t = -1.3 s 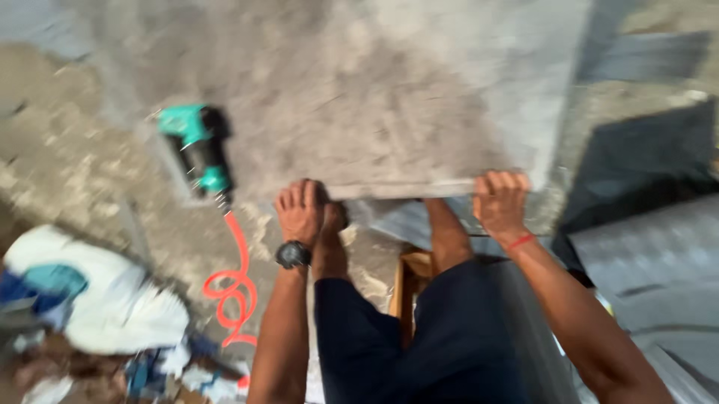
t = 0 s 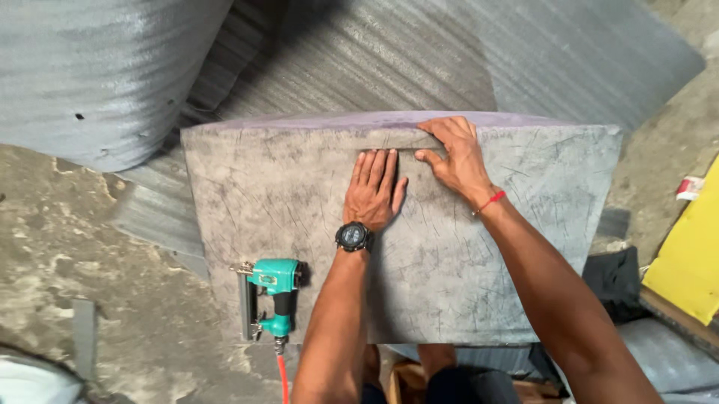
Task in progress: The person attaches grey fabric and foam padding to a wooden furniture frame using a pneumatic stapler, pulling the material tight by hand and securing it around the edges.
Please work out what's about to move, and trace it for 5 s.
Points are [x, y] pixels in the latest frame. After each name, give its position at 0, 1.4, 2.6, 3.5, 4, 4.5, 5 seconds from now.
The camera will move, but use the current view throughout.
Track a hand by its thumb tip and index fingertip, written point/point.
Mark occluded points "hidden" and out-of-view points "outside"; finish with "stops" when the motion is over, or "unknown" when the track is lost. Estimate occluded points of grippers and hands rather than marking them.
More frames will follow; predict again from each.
teal pneumatic stapler with orange hose: [275, 294] [275, 294] [275, 294] [323, 385] [354, 370] [375, 353] [372, 354]
grey upholstery fabric: [393, 230] [390, 235] [383, 255] [379, 255] [374, 265] [377, 264] [378, 261]
left hand: [404, 179]/[393, 151] [399, 332]/[424, 291] [374, 339]/[381, 319] [320, 376]/[318, 392] [356, 362]/[352, 373] [378, 335]/[371, 360] [376, 338]/[368, 366]
right hand: [416, 156]/[422, 127] [427, 318]/[421, 290] [388, 343]/[384, 328] [391, 341]/[384, 331] [390, 342]/[384, 334] [385, 348]/[380, 335] [382, 352]/[376, 336]

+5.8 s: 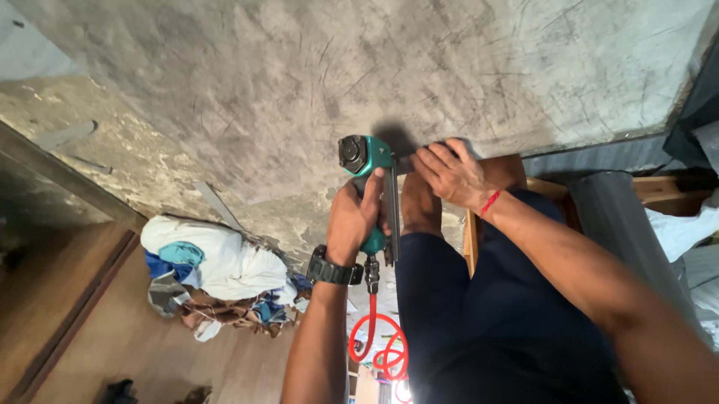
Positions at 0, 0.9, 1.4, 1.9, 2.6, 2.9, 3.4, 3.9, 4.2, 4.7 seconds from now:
teal pneumatic stapler with orange hose: [371, 189] [364, 181] [382, 181] [388, 181] [407, 177] [322, 195] [248, 145] [249, 141] [245, 154] [245, 154]
grey upholstery fabric: [359, 73] [368, 70] [366, 66] [368, 66] [366, 68] [373, 55] [366, 81] [364, 56] [360, 60] [383, 66]
left hand: [382, 170]/[381, 201] [373, 161]/[374, 193] [390, 159]/[396, 190] [396, 160]/[398, 192] [420, 157]/[420, 192] [328, 176]/[334, 190] [284, 145]/[234, 147] [288, 145]/[231, 147] [462, 171]/[469, 141] [473, 159]/[473, 133]
right hand: [427, 172]/[416, 157] [424, 173]/[413, 159] [423, 174]/[413, 159] [439, 172]/[427, 156] [446, 172]/[435, 154] [449, 165]/[435, 152] [440, 171]/[430, 155] [565, 125]/[554, 110] [537, 155]/[533, 132] [508, 142]/[497, 128]

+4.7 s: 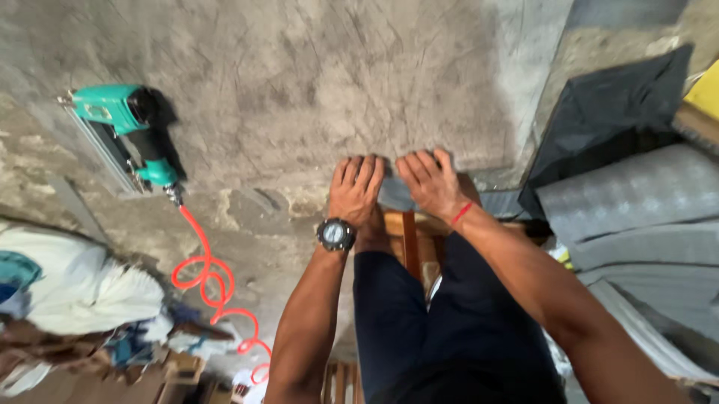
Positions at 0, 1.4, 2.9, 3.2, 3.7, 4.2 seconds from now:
teal pneumatic stapler with orange hose: [126, 132] [126, 132] [126, 132] [126, 132] [126, 126] [281, 208]
grey upholstery fabric: [303, 79] [304, 55] [293, 73] [288, 86] [292, 69] [284, 70]
left hand: [377, 182]/[379, 157] [393, 184]/[420, 160] [387, 181]/[387, 155] [375, 179]/[374, 156] [187, 139]/[124, 137] [264, 192]/[286, 217]
right hand: [408, 172]/[399, 157] [434, 109]/[417, 87] [435, 182]/[419, 157] [405, 181]/[390, 162] [407, 185]/[389, 158] [397, 179]/[375, 166]

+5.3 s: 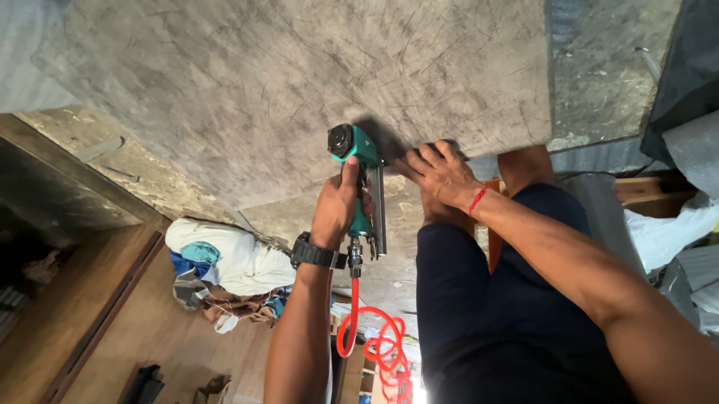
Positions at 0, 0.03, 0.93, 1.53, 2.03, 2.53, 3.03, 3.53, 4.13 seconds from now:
teal pneumatic stapler with orange hose: [357, 180] [358, 179] [376, 177] [400, 178] [413, 177] [429, 171] [460, 166] [462, 167] [247, 131]
grey upholstery fabric: [315, 79] [316, 78] [312, 83] [306, 79] [306, 78] [306, 79] [307, 73] [301, 65] [307, 83]
left hand: [351, 156]/[367, 188] [351, 156]/[367, 188] [372, 157]/[386, 194] [396, 158]/[409, 194] [408, 156]/[424, 190] [426, 150]/[435, 184] [453, 148]/[469, 182] [453, 144]/[466, 181] [280, 136]/[232, 136]
right hand: [416, 174]/[398, 159] [417, 174]/[398, 159] [423, 175]/[407, 158] [446, 168]/[433, 151] [472, 162]/[458, 147] [472, 162]/[456, 144] [500, 158]/[486, 139] [500, 155]/[484, 136] [464, 168]/[453, 144]

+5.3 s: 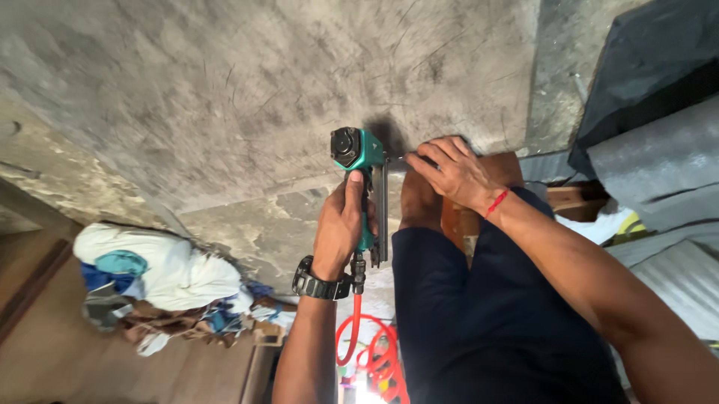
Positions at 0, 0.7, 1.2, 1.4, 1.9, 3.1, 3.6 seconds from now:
teal pneumatic stapler with orange hose: [359, 185] [360, 183] [359, 170] [358, 169] [361, 172] [421, 163] [417, 164]
grey upholstery fabric: [281, 84] [280, 75] [283, 82] [278, 72] [274, 59] [280, 61] [280, 51]
left hand: [355, 172]/[373, 199] [355, 167]/[372, 201] [351, 148]/[369, 182] [349, 143]/[366, 179] [355, 149]/[370, 184] [416, 144]/[430, 186] [416, 142]/[431, 180]
right hand: [428, 171]/[411, 159] [433, 177]/[415, 163] [432, 176]/[416, 163] [429, 174]/[415, 162] [446, 174]/[428, 157] [490, 169]/[471, 152] [482, 164]/[470, 150]

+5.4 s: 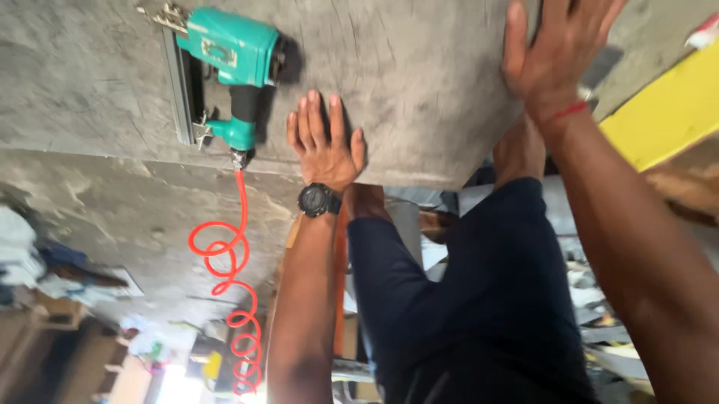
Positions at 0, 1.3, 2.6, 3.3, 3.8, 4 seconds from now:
grey upholstery fabric: [337, 73] [440, 41] outside [406, 14] [395, 25] [390, 33]
left hand: [355, 127]/[332, 99] [408, 159]/[377, 157] [494, 128]/[468, 118] [536, 15]/outside [531, 12]/outside [534, 16]/[509, 22]
right hand: [515, 22]/outside [476, 36]/[438, 46] outside outside outside [539, 37]/[529, 9]

